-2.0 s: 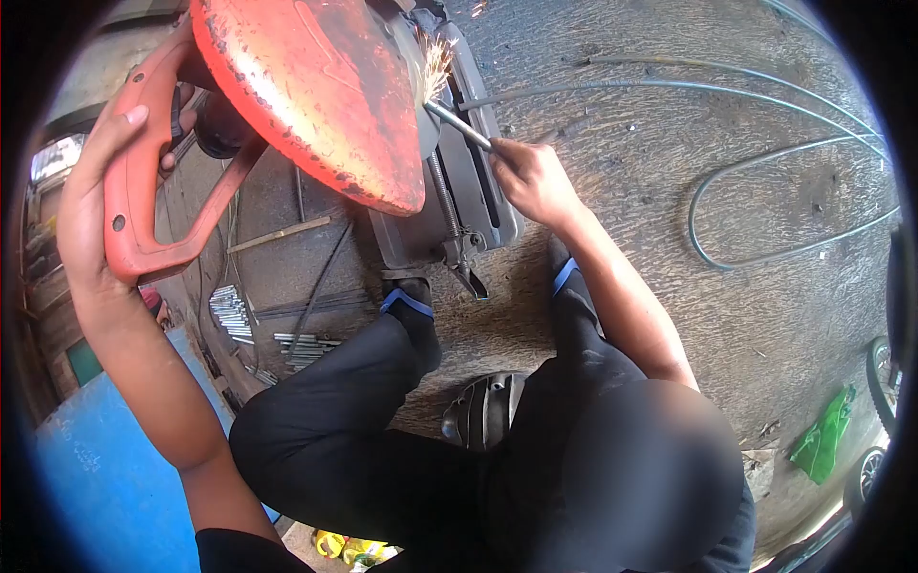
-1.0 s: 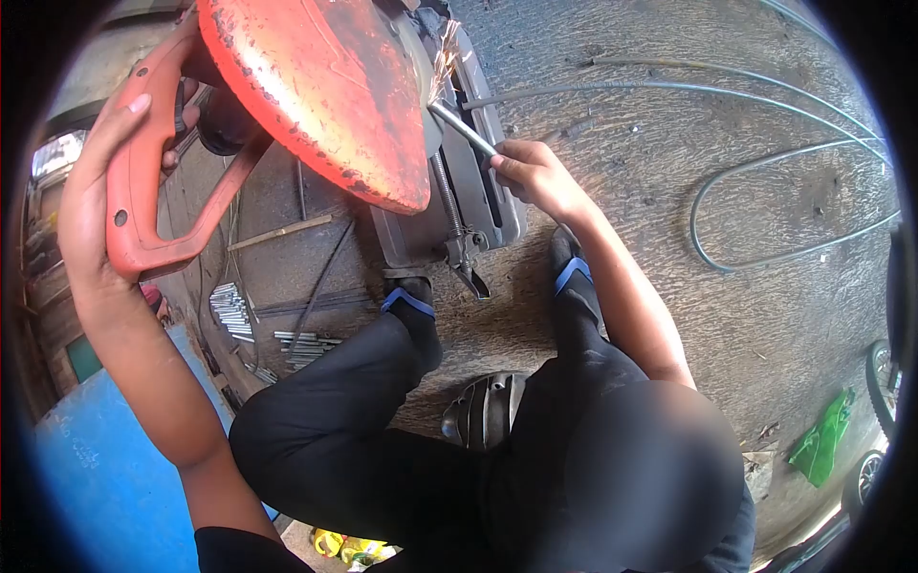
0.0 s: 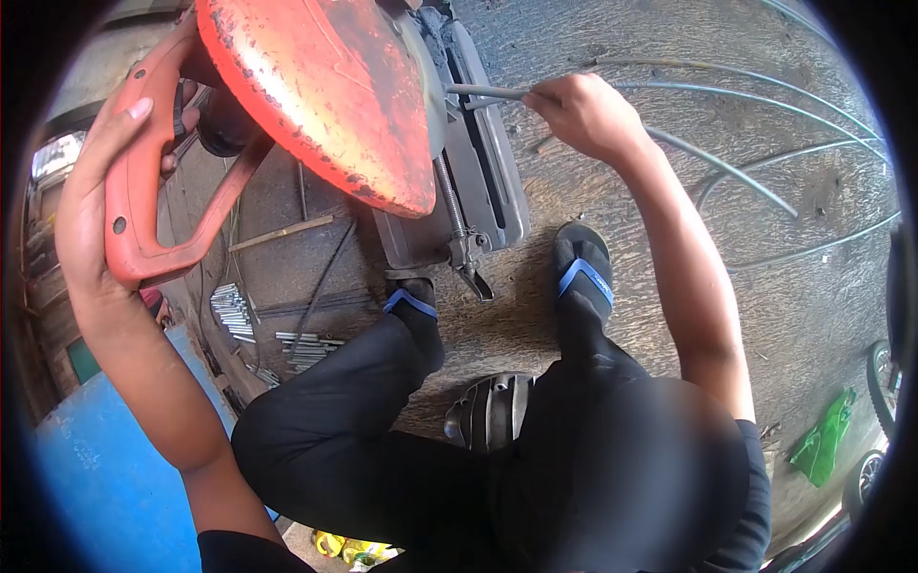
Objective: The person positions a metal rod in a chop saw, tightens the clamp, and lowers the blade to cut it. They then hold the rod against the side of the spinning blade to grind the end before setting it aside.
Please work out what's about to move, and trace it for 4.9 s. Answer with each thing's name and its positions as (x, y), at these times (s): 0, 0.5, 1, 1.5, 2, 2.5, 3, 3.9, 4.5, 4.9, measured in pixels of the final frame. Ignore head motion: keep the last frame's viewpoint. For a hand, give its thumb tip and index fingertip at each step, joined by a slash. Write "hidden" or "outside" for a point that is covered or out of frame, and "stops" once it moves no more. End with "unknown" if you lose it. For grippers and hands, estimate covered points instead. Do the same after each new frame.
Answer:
short steel rod: (648, 130) (636, 109) (637, 100) (511, 107) (504, 125) (574, 141) (568, 144) (573, 159) stops
right hand: (531, 100)/(538, 101) (518, 100)/(525, 99) (517, 105)/(524, 100) (522, 112)/(531, 120) (515, 126)/(522, 133) (515, 134)/(516, 120) (522, 134)/(519, 126) (518, 144)/(515, 131) (515, 145)/(507, 133) (513, 148)/(507, 127)

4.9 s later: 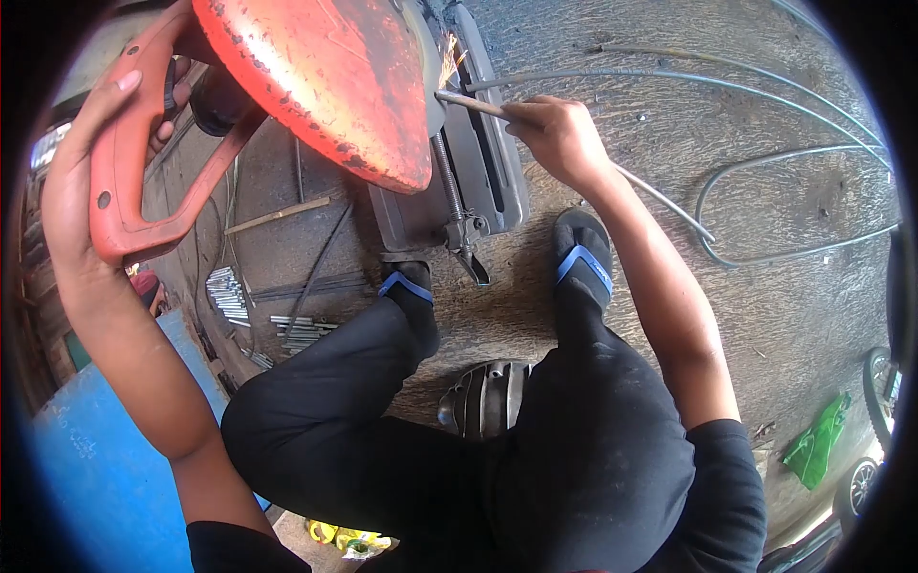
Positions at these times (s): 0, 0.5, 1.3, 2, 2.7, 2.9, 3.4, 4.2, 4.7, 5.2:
short steel rod: (581, 146) (575, 139) (579, 145) (578, 131) (646, 98) (640, 70) (629, 58) (638, 76) (778, 170) hidden
orange chop saw: (304, 82) (304, 82) (304, 82) (306, 83) (308, 90) (309, 90) (306, 88) (304, 81) (242, 55) (93, 237)
left hand: (132, 73)/(153, 53) (133, 81)/(156, 56) (128, 80)/(153, 61) (133, 81)/(158, 55) (135, 90)/(159, 67) (131, 87)/(154, 66) (125, 80)/(152, 65) (124, 82)/(147, 66) (120, 79)/(124, 61) outside
right hand: (514, 129)/(509, 108) (524, 115)/(513, 103) (513, 120)/(508, 107) (529, 108)/(522, 102) (528, 88)/(541, 90) (515, 66)/(525, 67) (508, 72)/(516, 70) (517, 92)/(530, 92) (801, 299)/(685, 166) unknown

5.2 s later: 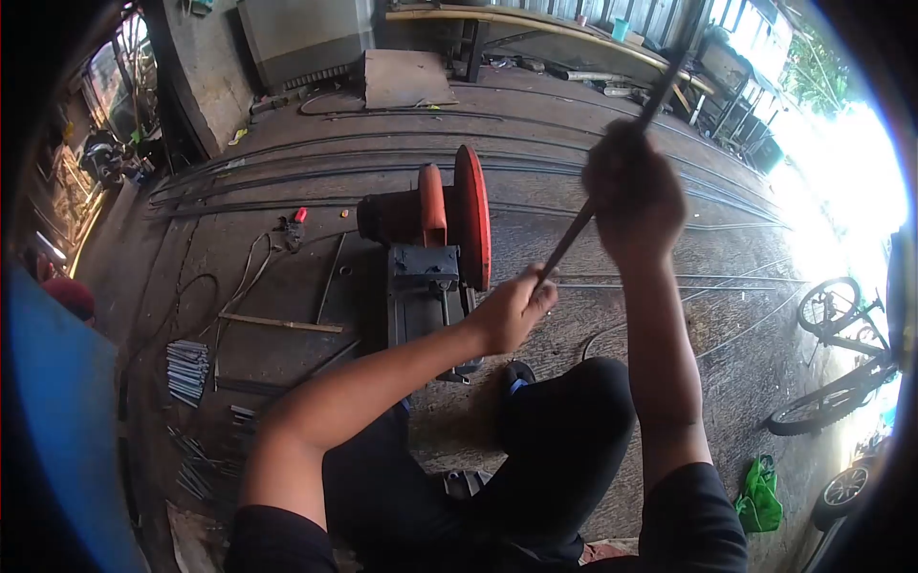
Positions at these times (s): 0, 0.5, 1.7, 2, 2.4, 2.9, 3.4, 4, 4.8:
short steel rod: (588, 212) (412, 244) (544, 323) (539, 321) (530, 312) (524, 317) (535, 317) (530, 315) (519, 314)
orange chop saw: (438, 215) (438, 215) (459, 227) (458, 230) (453, 230) stops
left hand: (557, 299)/(555, 291) (522, 277)/(520, 274) (440, 186)/(426, 183) (439, 187)/(433, 188) (439, 187)/(429, 192) (439, 185)/(433, 187) (433, 184)/(425, 190) (436, 185)/(425, 191) (441, 188)/(431, 192)
right hand: (661, 133)/(605, 117) (466, 235)/(453, 203) (504, 298)/(501, 295) (503, 301)/(501, 299) (503, 295)/(501, 294) (494, 296)/(492, 294) (498, 294)/(500, 297) stops

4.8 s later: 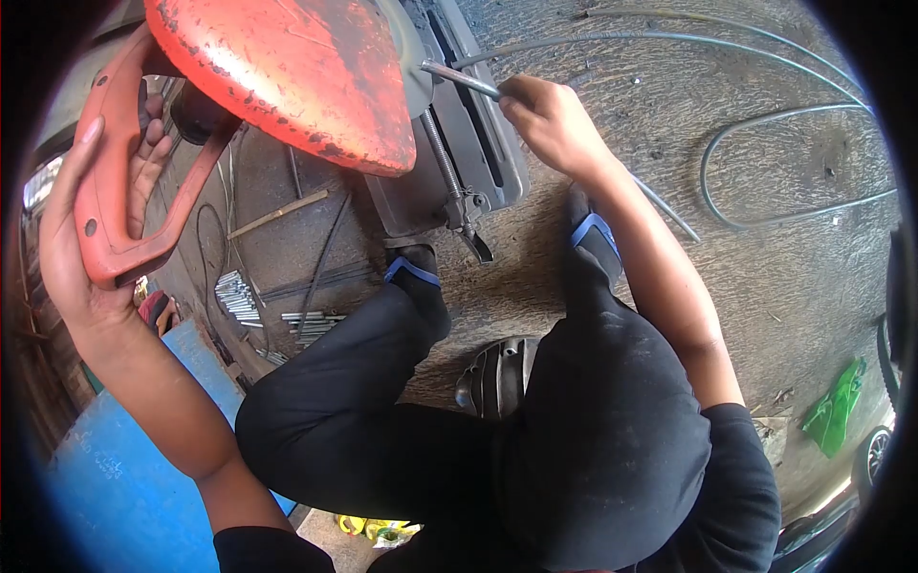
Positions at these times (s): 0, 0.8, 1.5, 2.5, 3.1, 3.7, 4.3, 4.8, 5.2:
short steel rod: (559, 132) (555, 136) (479, 103) (486, 103) (484, 107) (477, 108) (483, 109) (613, 115) (612, 23)
right hand: (508, 102)/(507, 102) (499, 118)/(494, 93) (494, 111)/(483, 101) (501, 108)/(497, 110) (486, 119)/(490, 105) (484, 118)/(480, 105) (480, 118)/(481, 102) (505, 86)/(517, 87) (500, 57)/(515, 53)

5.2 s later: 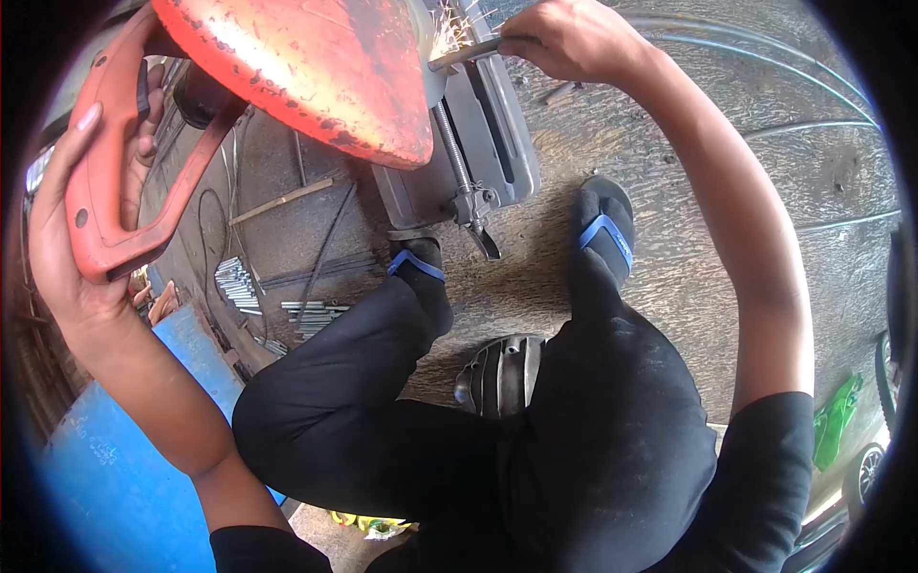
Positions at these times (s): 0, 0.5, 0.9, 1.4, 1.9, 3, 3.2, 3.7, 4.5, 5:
short steel rod: (638, 24) (649, 59) (627, 119) (604, 123) (588, 127) (570, 136) (571, 132) (525, 104) (516, 102) (492, 96)
right hand: (521, 50)/(536, 48) (522, 64)/(534, 60) (514, 76)/(525, 73) (535, 90)/(530, 79) (515, 100)/(508, 82) (511, 102)/(506, 86) (511, 97)/(518, 86) (508, 105)/(504, 92) (499, 107)/(505, 89) (507, 107)/(493, 102)

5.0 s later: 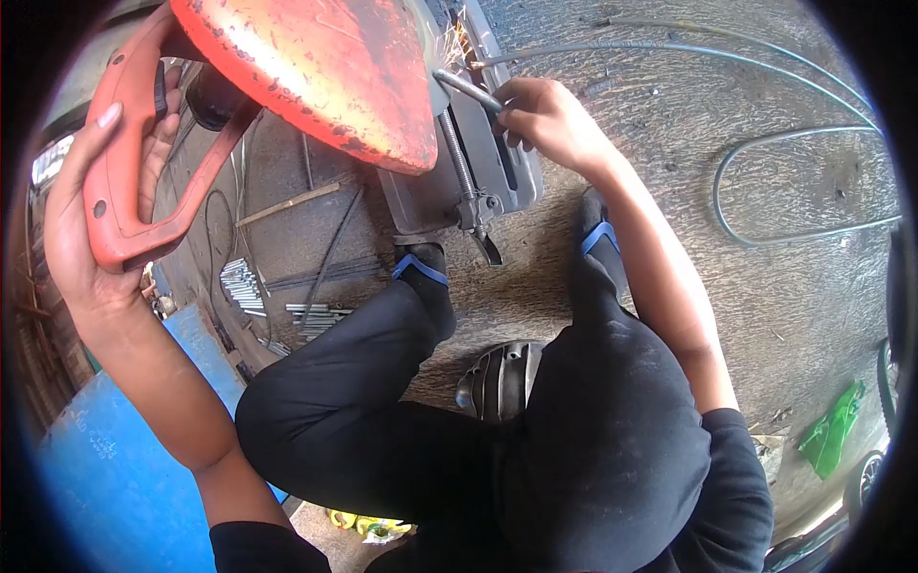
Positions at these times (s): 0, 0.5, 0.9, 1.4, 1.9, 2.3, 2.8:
short steel rod: (495, 105) (497, 107) (505, 114) (747, 133) hidden (75, 477) (63, 445)
orange chop saw: (297, 72) (296, 71) (297, 70) (270, 39) hidden hidden hidden
left hand: (111, 117)/(143, 88) (106, 121)/(147, 80) (106, 120)/(139, 79) (126, 97)/(149, 70) unknown
right hand: (509, 116)/(496, 111) (501, 122)/(500, 101) (499, 124)/(503, 109) (719, 104)/(705, 42) unknown

